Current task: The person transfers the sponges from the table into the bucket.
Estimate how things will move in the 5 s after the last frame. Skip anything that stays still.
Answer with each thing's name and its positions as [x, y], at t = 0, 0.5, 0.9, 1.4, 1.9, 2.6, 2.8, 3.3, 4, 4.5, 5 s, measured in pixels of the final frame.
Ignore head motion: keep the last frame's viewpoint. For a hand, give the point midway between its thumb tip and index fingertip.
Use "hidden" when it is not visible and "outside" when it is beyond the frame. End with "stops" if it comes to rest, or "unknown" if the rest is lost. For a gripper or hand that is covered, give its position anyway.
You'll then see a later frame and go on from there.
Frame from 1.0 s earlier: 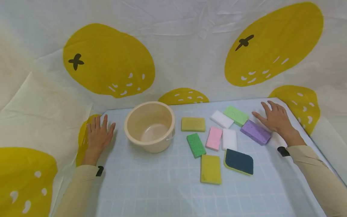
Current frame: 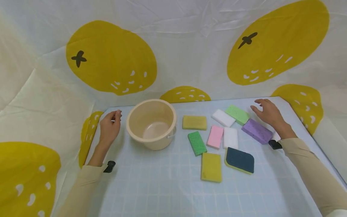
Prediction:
light green sponge: [237, 115] [237, 115] [237, 115] [237, 115] [238, 115] [242, 110] [243, 110] [238, 106] [230, 100] [223, 95] [208, 92]
left hand: [118, 112] [122, 112] [126, 113] stops
right hand: [255, 105] [248, 107] [243, 110] [240, 112] [242, 110] [247, 107] [247, 106] [243, 103] [236, 96] [228, 91] [213, 88]

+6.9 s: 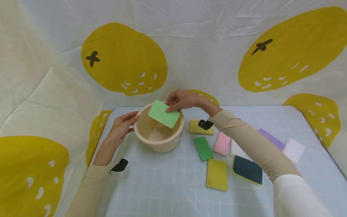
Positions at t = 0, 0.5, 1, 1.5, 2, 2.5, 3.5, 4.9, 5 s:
light green sponge: [164, 114] [159, 126] [158, 133] [161, 136] stops
right hand: [167, 109] [159, 121] [158, 128] [161, 134] [161, 133] [160, 125] [175, 108] [198, 118] [198, 120]

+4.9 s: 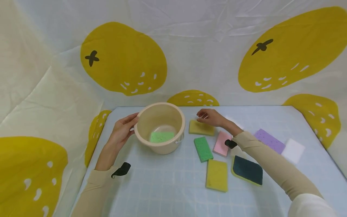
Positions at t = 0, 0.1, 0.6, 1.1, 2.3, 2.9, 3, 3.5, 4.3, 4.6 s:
pale yellow sponge: [202, 128] [202, 128] [202, 128] [204, 128] [204, 118] [199, 106] [197, 104] [184, 101] [169, 113] [164, 117]
right hand: [197, 119] [198, 120] [199, 125] [201, 123] [203, 111] [199, 100] [196, 98] [184, 94] [168, 107] [163, 111]

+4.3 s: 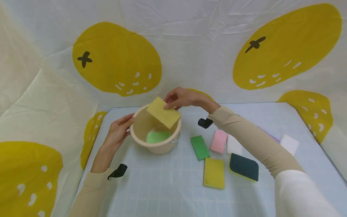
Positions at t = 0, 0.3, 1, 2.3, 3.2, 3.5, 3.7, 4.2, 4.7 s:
pale yellow sponge: [164, 113] [159, 117] [156, 130] [157, 136] stops
right hand: [164, 107] [159, 111] [153, 124] [155, 131] [155, 123] [158, 119] [160, 117] [167, 111] [178, 110]

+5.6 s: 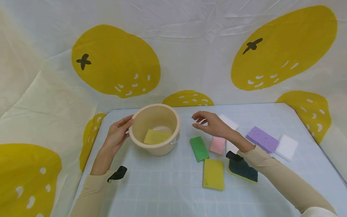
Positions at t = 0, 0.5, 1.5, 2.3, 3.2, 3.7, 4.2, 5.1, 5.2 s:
dark green sponge: [199, 149] [199, 149] [199, 148] [199, 149] [201, 143] [201, 137] [199, 129] [186, 114] [184, 113]
right hand: [193, 123] [196, 133] [198, 143] [197, 143] [201, 136] [203, 129] [200, 120] [189, 104] [186, 103]

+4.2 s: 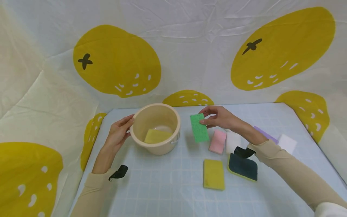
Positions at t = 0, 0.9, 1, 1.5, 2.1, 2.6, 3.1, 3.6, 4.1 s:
dark green sponge: [200, 128] [188, 113] [186, 112] [172, 110] [162, 116] [156, 122] [154, 131] [154, 136] [154, 137]
right hand: [201, 119] [189, 104] [187, 103] [173, 101] [161, 107] [154, 114] [150, 122] [148, 132] [149, 133]

